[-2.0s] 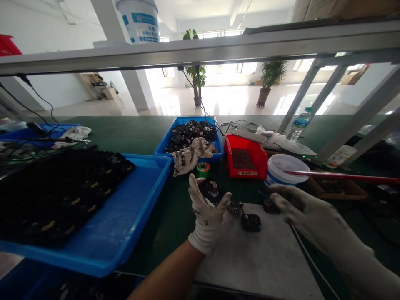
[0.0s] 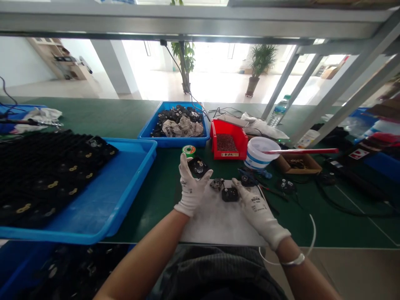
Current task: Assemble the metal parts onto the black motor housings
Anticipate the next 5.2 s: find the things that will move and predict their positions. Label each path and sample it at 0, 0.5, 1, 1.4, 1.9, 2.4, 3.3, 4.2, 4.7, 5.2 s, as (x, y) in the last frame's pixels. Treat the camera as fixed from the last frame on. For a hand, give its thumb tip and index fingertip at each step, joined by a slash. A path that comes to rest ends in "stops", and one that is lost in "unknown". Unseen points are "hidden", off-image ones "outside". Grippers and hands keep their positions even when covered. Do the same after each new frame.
square black motor housing: (198, 167) (199, 168) (211, 172) (218, 180) (222, 187) (225, 190) (224, 190) (198, 218) (204, 241) (195, 237)
small black mechanism with metal gear: (230, 194) (224, 197) (243, 184) (225, 184) hidden hidden (231, 192) (203, 224) (214, 248) (203, 241)
left hand: (212, 170)/(183, 152) (212, 170)/(186, 151) (222, 180)/(199, 153) (229, 200)/(214, 158) (231, 206)/(220, 161) (234, 211)/(223, 162) (227, 197)/(232, 177) (208, 225)/(196, 207) (211, 247)/(203, 225) (198, 241)/(195, 223)
right hand: (244, 197)/(231, 179) (232, 202)/(225, 177) (244, 183)/(242, 162) (225, 175)/(224, 164) (225, 180)/(223, 168) (226, 180)/(223, 177) (229, 192)/(225, 185) (301, 185)/(296, 182) (254, 178)/(253, 171) (246, 161)/(247, 161)

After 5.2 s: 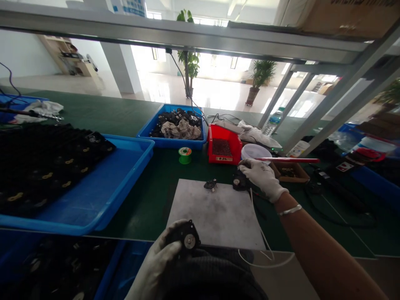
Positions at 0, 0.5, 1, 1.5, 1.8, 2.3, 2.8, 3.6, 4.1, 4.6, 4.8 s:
square black motor housing: (182, 235) (200, 241) (209, 238) (201, 251) (204, 256) (205, 237) (207, 236) (203, 259) (203, 255) (201, 241) (204, 248)
small black mechanism with metal gear: (189, 239) (209, 249) (216, 249) (215, 248) (213, 248) (212, 248) (216, 238) hidden hidden (210, 244) (214, 252)
small dark blue block tool: hidden (241, 234) (231, 236) (229, 247) (231, 251) (226, 228) (238, 228) (225, 253) (227, 253) (235, 254) (237, 254)
left hand: (184, 238)/(183, 222) (205, 245)/(203, 218) (212, 242)/(211, 227) (212, 256)/(215, 246) (214, 261)/(218, 250) (207, 240)/(210, 226) (211, 246)/(209, 220) (226, 274)/(215, 237) (224, 263)/(215, 239) (209, 248)/(205, 226) (213, 255)/(208, 231)
right hand: (237, 166)/(239, 167) (229, 240)/(228, 220) (219, 236)/(219, 229) (214, 245)/(218, 238) (215, 252)/(217, 247) (215, 229)/(214, 222) (222, 230)/(222, 214) (210, 262)/(206, 245) (208, 262)/(204, 243) unknown

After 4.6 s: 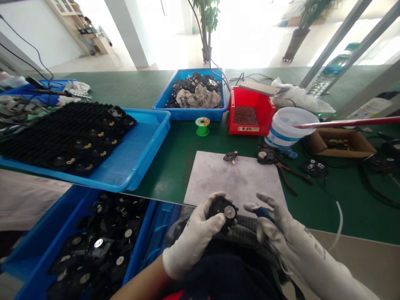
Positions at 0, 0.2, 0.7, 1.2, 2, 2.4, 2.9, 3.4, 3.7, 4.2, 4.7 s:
square black motor housing: (219, 208) (222, 214) (224, 222) (223, 220) (217, 222) (215, 219) (215, 218) (215, 217) (214, 210) (215, 215) (214, 217)
small black mechanism with metal gear: (229, 212) (233, 219) (236, 228) (236, 228) (230, 229) (229, 229) (228, 227) (228, 226) (225, 217) (227, 223) (227, 226)
small dark blue block tool: (256, 224) (259, 225) (254, 231) (253, 230) (254, 234) (256, 232) (255, 231) (252, 230) (269, 240) (248, 224) (246, 226)
left hand: (228, 216)/(224, 195) (231, 222)/(227, 201) (236, 232)/(232, 207) (235, 231)/(232, 207) (234, 225)/(225, 206) (230, 225)/(222, 205) (229, 223)/(221, 204) (227, 221)/(222, 202) (225, 212)/(222, 195) (223, 220)/(225, 200) (222, 225)/(226, 202)

